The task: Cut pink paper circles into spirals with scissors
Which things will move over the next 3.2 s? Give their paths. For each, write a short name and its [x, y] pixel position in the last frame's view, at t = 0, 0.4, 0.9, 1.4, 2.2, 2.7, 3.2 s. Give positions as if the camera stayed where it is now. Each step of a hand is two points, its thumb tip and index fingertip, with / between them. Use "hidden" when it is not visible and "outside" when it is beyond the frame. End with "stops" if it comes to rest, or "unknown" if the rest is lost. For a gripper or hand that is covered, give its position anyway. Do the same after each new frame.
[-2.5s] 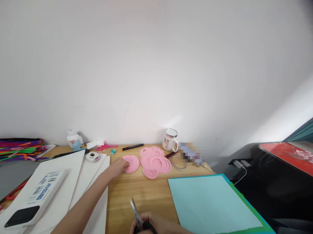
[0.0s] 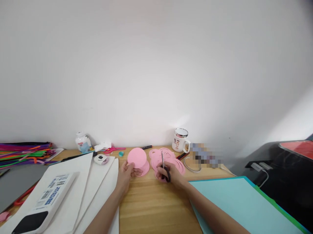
black-handled scissors: [164, 169] [174, 164] [173, 163] [163, 174] [161, 175] [160, 177] [164, 172]
pink paper circle: [137, 158] [139, 160] [138, 159] [150, 169] [141, 164] [141, 165] [148, 172]
left hand: [135, 163]/[134, 163] [139, 163]/[137, 161] [138, 163]/[137, 162] [151, 174]/[148, 176] [147, 168]/[147, 181] [147, 169]/[147, 183] [154, 178]/[151, 188]
right hand: [161, 164]/[162, 166] [171, 158]/[171, 159] [166, 162]/[167, 162] [152, 176]/[155, 173] [154, 174]/[154, 174] [152, 177]/[154, 174] [154, 174]/[159, 169]

